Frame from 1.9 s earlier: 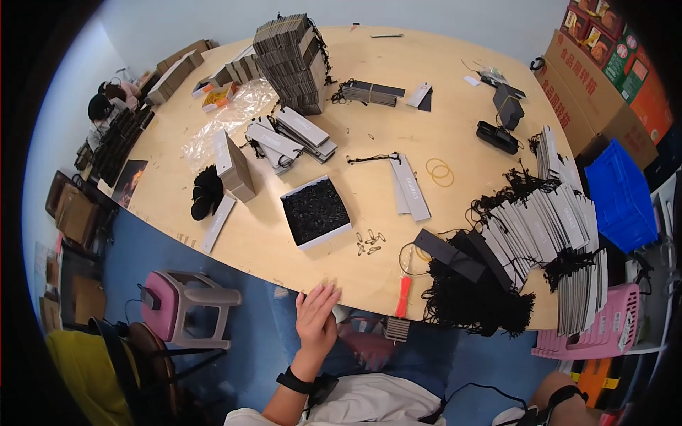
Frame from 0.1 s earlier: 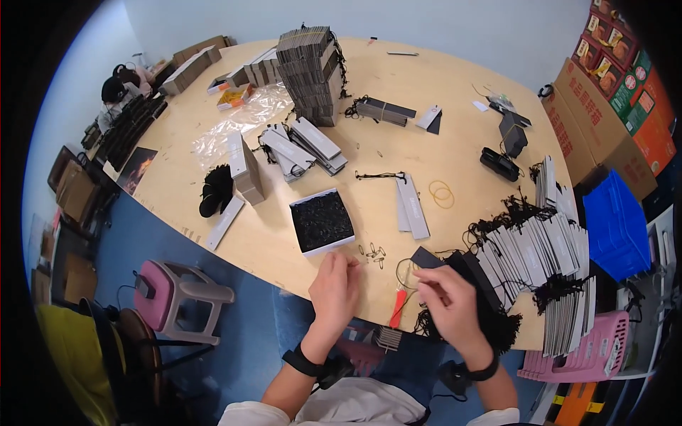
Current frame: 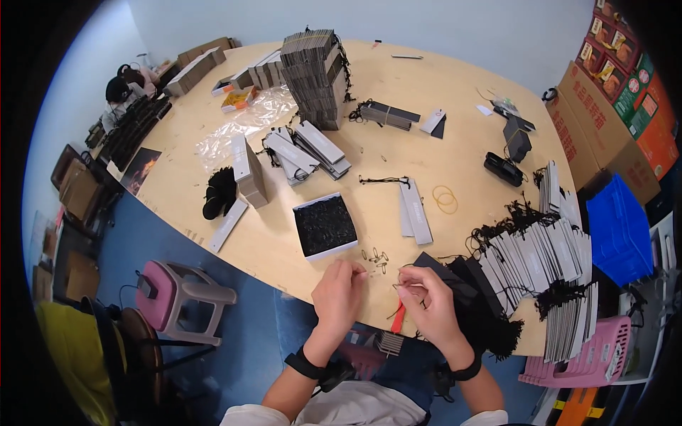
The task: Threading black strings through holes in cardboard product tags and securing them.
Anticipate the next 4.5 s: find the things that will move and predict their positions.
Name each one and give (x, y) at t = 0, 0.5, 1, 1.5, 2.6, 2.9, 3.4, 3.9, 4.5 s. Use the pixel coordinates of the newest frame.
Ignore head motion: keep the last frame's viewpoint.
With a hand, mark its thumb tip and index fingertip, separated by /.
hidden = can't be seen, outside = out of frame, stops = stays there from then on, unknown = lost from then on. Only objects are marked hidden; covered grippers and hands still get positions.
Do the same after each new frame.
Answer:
black string: (399, 291) (395, 285) (393, 287) (393, 297) (392, 298) (388, 303) (403, 292) (412, 279) (404, 323)
left hand: (361, 275)/(356, 273) (371, 285)/(369, 278) (366, 284)/(365, 276) (375, 288)/(372, 278) (378, 293)/(374, 283) (377, 295)/(376, 290) (368, 285)/(366, 284) (368, 286)/(366, 287) (386, 323)/(392, 322)
right hand: (403, 288)/(400, 276) (408, 284)/(408, 278) (397, 313)/(393, 304) (392, 296)/(393, 283) (389, 292)/(390, 288) (384, 296)/(387, 292) (453, 315)/(440, 311) (451, 264)/(448, 261) (405, 321)/(417, 332)

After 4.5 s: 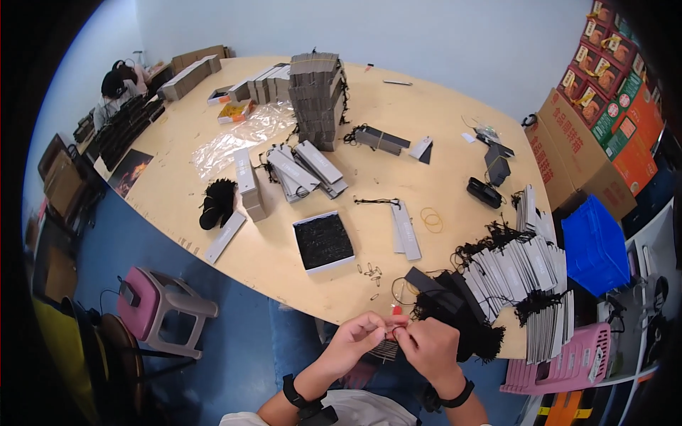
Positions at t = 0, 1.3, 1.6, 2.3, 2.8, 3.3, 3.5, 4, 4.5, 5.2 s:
black string: (394, 332) (413, 362) (414, 367) (415, 376) (411, 383) (415, 375) (417, 375) (408, 373) (407, 373) (401, 368)
left hand: (383, 330)/(388, 329) (406, 371)/(409, 371) (402, 361)/(404, 359) (409, 380)/(417, 364) (406, 387)/(420, 360) (408, 384)/(423, 362) (406, 378)/(422, 361) (395, 377)/(402, 364) (394, 375)/(391, 372) (390, 373)/(393, 367)
right hand: (400, 328)/(411, 337) (413, 362)/(415, 356) (415, 374)/(423, 367) (411, 383)/(422, 371) (410, 389)/(415, 378) (408, 382)/(420, 374) (409, 381)/(422, 373) (413, 379)/(420, 372) (417, 377)/(419, 371) (413, 372)/(414, 368)

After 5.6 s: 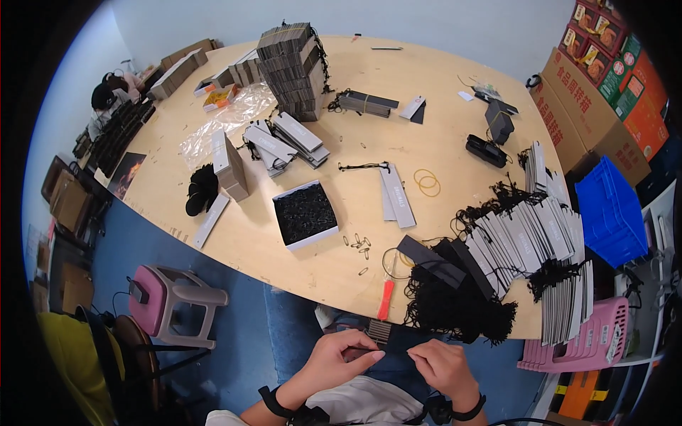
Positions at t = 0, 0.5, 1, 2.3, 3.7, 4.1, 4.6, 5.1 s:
left hand: (379, 352)/(375, 357) (386, 357)/(389, 348) (389, 364)/(391, 360) (383, 341)/(387, 347) (387, 345)/(392, 346) (393, 341)/(394, 341) (397, 344)/(395, 341) (397, 362)/(396, 359)
right hand: (412, 355)/(414, 353) (408, 362)/(404, 358) (399, 359)/(401, 355) (395, 344)/(397, 341) (401, 346)/(403, 343) (404, 345)/(404, 339) (409, 347)/(412, 344) (411, 360)/(411, 357)

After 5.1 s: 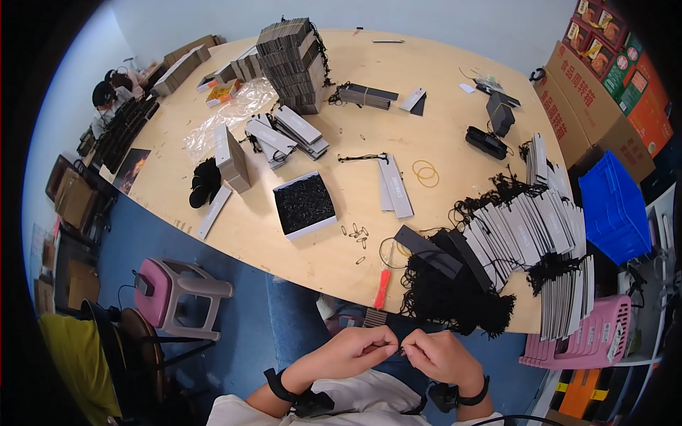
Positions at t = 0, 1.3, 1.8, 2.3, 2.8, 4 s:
black string: (401, 348) (400, 338) (399, 339) (410, 350) (399, 357) (428, 340)
left hand: (392, 352)/(392, 349) (392, 341)/(397, 339) (395, 341)/(397, 341) (395, 353)/(405, 347) (370, 355)/(375, 351) (363, 330)/(370, 325)
right hand: (406, 350)/(406, 347) (408, 342)/(410, 337) (394, 346)/(400, 333) (410, 354)/(416, 348) (425, 365)/(429, 362) (440, 350)/(445, 348)

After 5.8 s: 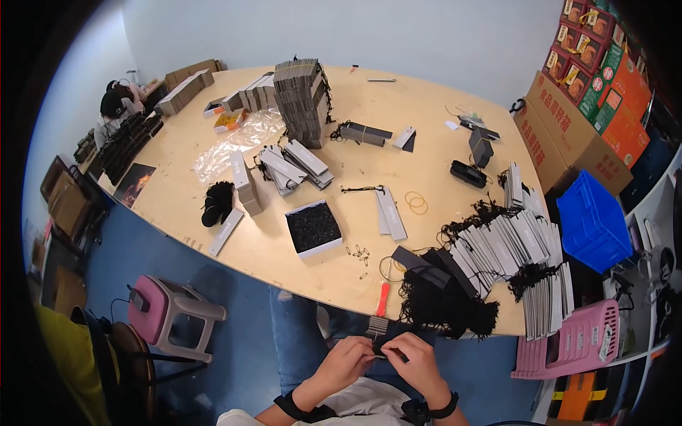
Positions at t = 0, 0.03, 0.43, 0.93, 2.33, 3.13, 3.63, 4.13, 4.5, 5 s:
black string: (384, 351) (384, 352) (384, 353) (383, 360) hidden (379, 178) stops
gray cardboard tag: (379, 355) (379, 355) (383, 357) (384, 363) (428, 193) (404, 214) stops
small black safety pin: (362, 277) (362, 277) (362, 277) (362, 277) (362, 277) hidden hidden hidden hidden (362, 293)
left hand: (371, 359)/(369, 352) (371, 359)/(370, 352) (375, 364)/(377, 357) (374, 364)/(379, 361) (328, 322)/(331, 312) (363, 281)/(359, 274) (359, 283)/(355, 278) (357, 283)/(354, 279) (355, 283)/(352, 279) (357, 295)/(354, 293)
right hand: (386, 351)/(388, 348) (386, 351)/(388, 348) (386, 352)/(388, 349) (387, 372)/(389, 351) (418, 212)/(435, 200) (397, 285)/(400, 277) (430, 268)/(430, 269) (403, 281)/(402, 274) (402, 260)/(403, 257) (406, 222)/(407, 221)

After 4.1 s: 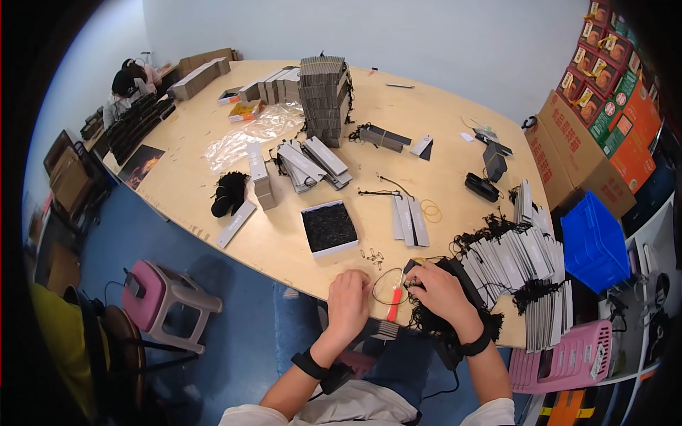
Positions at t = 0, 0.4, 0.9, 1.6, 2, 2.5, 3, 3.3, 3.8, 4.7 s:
black string: (382, 279) (386, 276) (402, 268) (410, 339) (408, 333) (433, 338) (435, 350) (432, 355) (391, 361) (374, 363)
gray cardboard tag: hidden hidden hidden hidden hidden hidden hidden (377, 345) (377, 365) (379, 368)
small black safety pin: hidden hidden (373, 296) (378, 340) (366, 312) (353, 277) stops
left hand: (368, 287)/(365, 283) (366, 286)/(364, 282) (368, 298)/(365, 296) (373, 345)/(375, 342) (346, 309)/(349, 305) (358, 322)/(363, 315) (370, 341)/(378, 336) (368, 347)/(371, 343) (367, 361)/(367, 357) (368, 365)/(374, 366)
right hand: (413, 288)/(413, 280) (415, 267)/(416, 264) (424, 230)/(425, 229) (444, 338)/(447, 333) (413, 339)/(413, 334) (442, 346)/(443, 343) (446, 350)/(447, 348) (441, 352)/(443, 352) (396, 358)/(400, 354) (381, 370)/(376, 362)

